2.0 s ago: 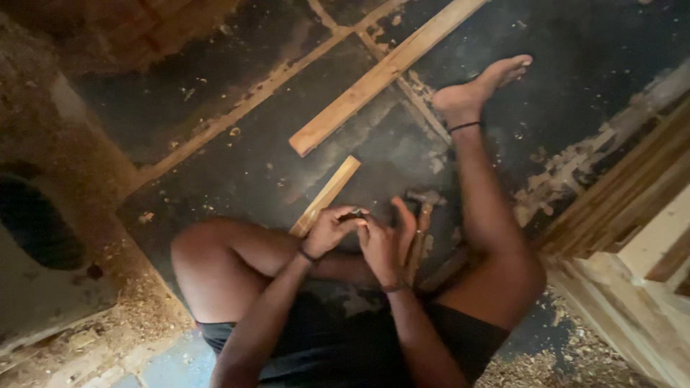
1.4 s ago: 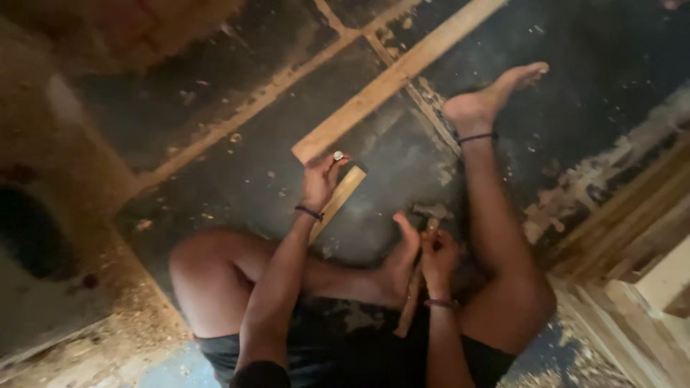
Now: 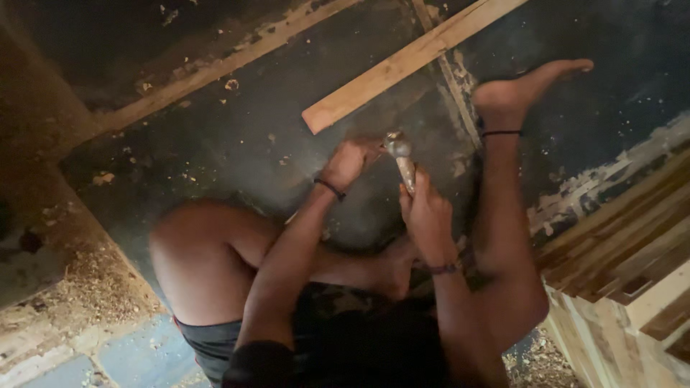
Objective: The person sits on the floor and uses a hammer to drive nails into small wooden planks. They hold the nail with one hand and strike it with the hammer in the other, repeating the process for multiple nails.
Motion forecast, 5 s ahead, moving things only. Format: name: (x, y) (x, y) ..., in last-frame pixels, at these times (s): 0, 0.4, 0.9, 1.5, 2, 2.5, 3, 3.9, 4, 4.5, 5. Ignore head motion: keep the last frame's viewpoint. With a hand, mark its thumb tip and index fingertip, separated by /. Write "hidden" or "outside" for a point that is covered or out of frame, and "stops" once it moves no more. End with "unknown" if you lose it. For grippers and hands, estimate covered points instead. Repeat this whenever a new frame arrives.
hammer with wooden handle: (406, 175) (446, 188) (481, 192) (446, 193) (493, 204) (424, 195) (447, 199) (420, 203) (430, 212) (521, 245) (419, 187)
large metal nail: (382, 148) (378, 140) (387, 144) (383, 134) (390, 146) (396, 156) (379, 142) (389, 155) (383, 144) (382, 147) (383, 156)
left hand: (375, 155)/(379, 152) (380, 145)/(378, 140) (384, 150)/(384, 146) (382, 145)/(383, 135) (386, 152)/(388, 148) (384, 164)/(397, 153) (376, 152)/(378, 147) (379, 162)/(387, 155) (380, 155)/(381, 148) stops
right hand: (399, 190)/(416, 168) (427, 199)/(442, 181) (454, 204)/(476, 186) (428, 203)/(446, 184) (461, 215)/(483, 200) (412, 207)/(428, 188) (430, 208)/(445, 196) (410, 217)/(426, 199) (417, 217)/(430, 202) (482, 229)/(530, 215) (408, 196)/(425, 180)

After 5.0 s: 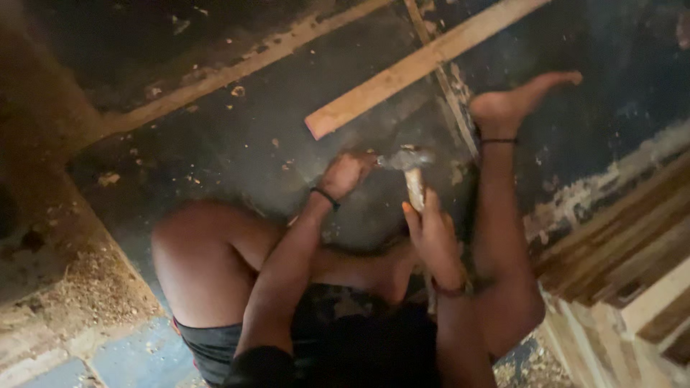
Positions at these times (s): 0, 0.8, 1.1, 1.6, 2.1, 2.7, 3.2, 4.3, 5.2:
hammer with wooden handle: (415, 191) (511, 228) (414, 179) (436, 198) (530, 206) (443, 188) (504, 224) (452, 196) (406, 199)
large metal nail: (378, 160) (376, 146) (379, 151) (374, 149) (376, 146) (372, 143) (382, 147) (366, 146) (365, 148)
right hand: (404, 199)/(420, 184) (469, 222)/(508, 199) (402, 196)/(422, 180) (418, 206)/(433, 188) (488, 208)/(525, 183) (422, 199)/(435, 182) (472, 224)/(497, 197) (430, 208)/(443, 190) (397, 205)/(406, 198)

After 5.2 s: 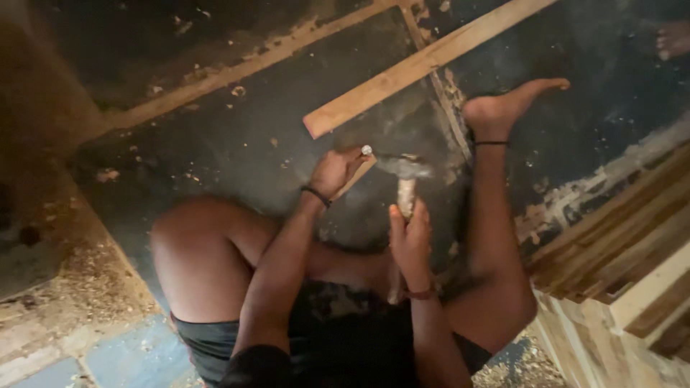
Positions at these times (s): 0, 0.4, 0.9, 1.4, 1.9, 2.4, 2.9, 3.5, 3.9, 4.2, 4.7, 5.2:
hammer with wooden handle: (405, 199) (487, 199) (405, 186) (432, 201) (538, 231) (413, 199) (476, 210) (408, 194) (438, 206) (496, 220) (400, 184) (426, 198)
large metal nail: (367, 151) (374, 152) (376, 158) (374, 157) (377, 154) (374, 158) (373, 153) (376, 162) (370, 154) (370, 157) (371, 158) (367, 149)
left hand: (367, 159)/(368, 153) (375, 161)/(372, 158) (373, 164)/(373, 156) (376, 163)/(371, 160) (374, 160)/(375, 156) (372, 168)/(371, 158) (373, 164)/(372, 158) (374, 169)/(372, 164) (372, 163)/(373, 155) (369, 164)/(369, 159) (363, 167)/(363, 168) (367, 158)/(367, 153)
right hand: (397, 205)/(405, 199) (460, 205)/(481, 185) (403, 200)/(418, 190) (417, 207)/(429, 190) (494, 228)/(533, 207) (403, 210)/(414, 204) (454, 215)/(471, 197) (399, 205)/(413, 198) (423, 211)/(429, 200) (467, 222)/(492, 203) (402, 197)/(415, 188) (411, 208)/(419, 193)

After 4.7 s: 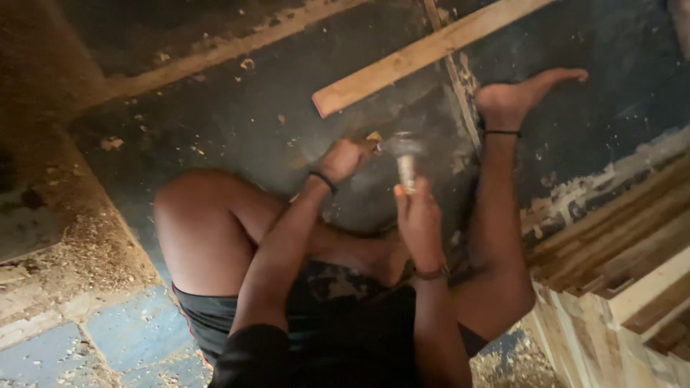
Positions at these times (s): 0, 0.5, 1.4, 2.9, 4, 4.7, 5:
hammer with wooden handle: (406, 175) (433, 190) (407, 183) (410, 191) (402, 174) (538, 218) (396, 173)
large metal nail: (377, 148) (373, 138) (376, 141) (368, 132) (369, 138) (373, 140) (374, 143)
left hand: (368, 157)/(368, 158) (373, 148)/(373, 142) (370, 150)/(362, 149) (366, 142)/(367, 136) (366, 149)/(364, 146) stops
right hand: (408, 188)/(422, 179) (417, 200)/(426, 185) (399, 196)/(416, 180) (401, 200)/(411, 183) (397, 185)/(408, 171) (498, 225)/(526, 195) (398, 192)/(412, 184)

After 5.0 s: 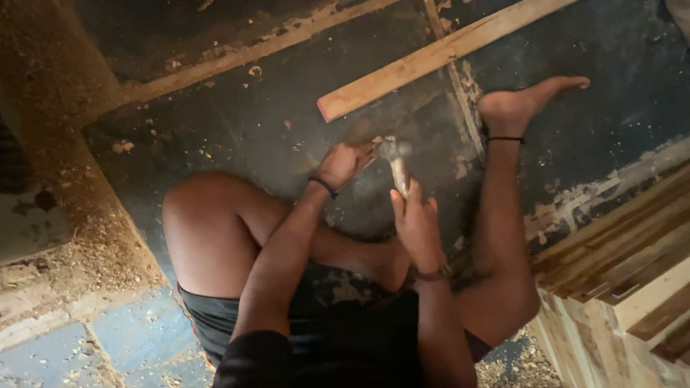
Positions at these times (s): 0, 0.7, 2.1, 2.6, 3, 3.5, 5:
hammer with wooden handle: (400, 176) (478, 204) (518, 212) (403, 182) (424, 201) (484, 208) (446, 193)
right hand: (402, 194)/(415, 186) (460, 217)/(476, 195) (499, 219)/(502, 199) (400, 202)/(412, 199) (417, 207)/(413, 207) (469, 219)/(474, 202) (414, 198)/(429, 190)

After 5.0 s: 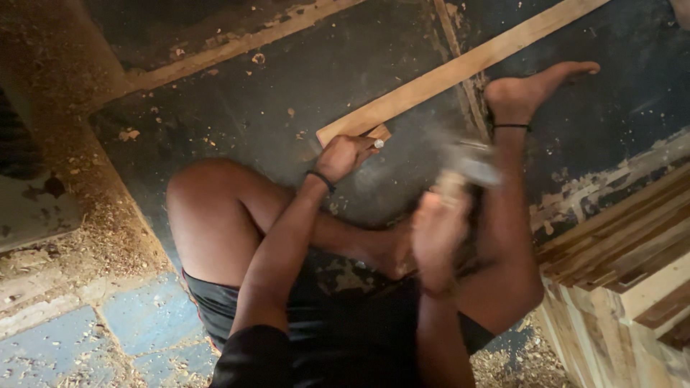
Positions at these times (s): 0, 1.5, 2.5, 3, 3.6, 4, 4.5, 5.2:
hammer with wooden handle: (453, 189) (435, 125) (430, 165) (426, 179) (518, 200) (428, 183) (439, 208) (407, 168)
large metal nail: (378, 143) (369, 125) (374, 137) (369, 135) (372, 142) (374, 145) (369, 137) (376, 140)
left hand: (375, 152)/(375, 144) (367, 134)/(370, 125) (369, 143)/(370, 138) (368, 143)/(368, 139) (370, 147)/(372, 141) (369, 152)/(373, 145) (370, 145)/(369, 138) (374, 147)/(373, 140)
right hand: (420, 194)/(436, 186) (421, 132)/(428, 117) (413, 181)/(437, 170) (406, 187)/(416, 184) (470, 194)/(501, 179) (409, 193)/(424, 189) (418, 213)/(431, 204) (390, 188)/(408, 181)

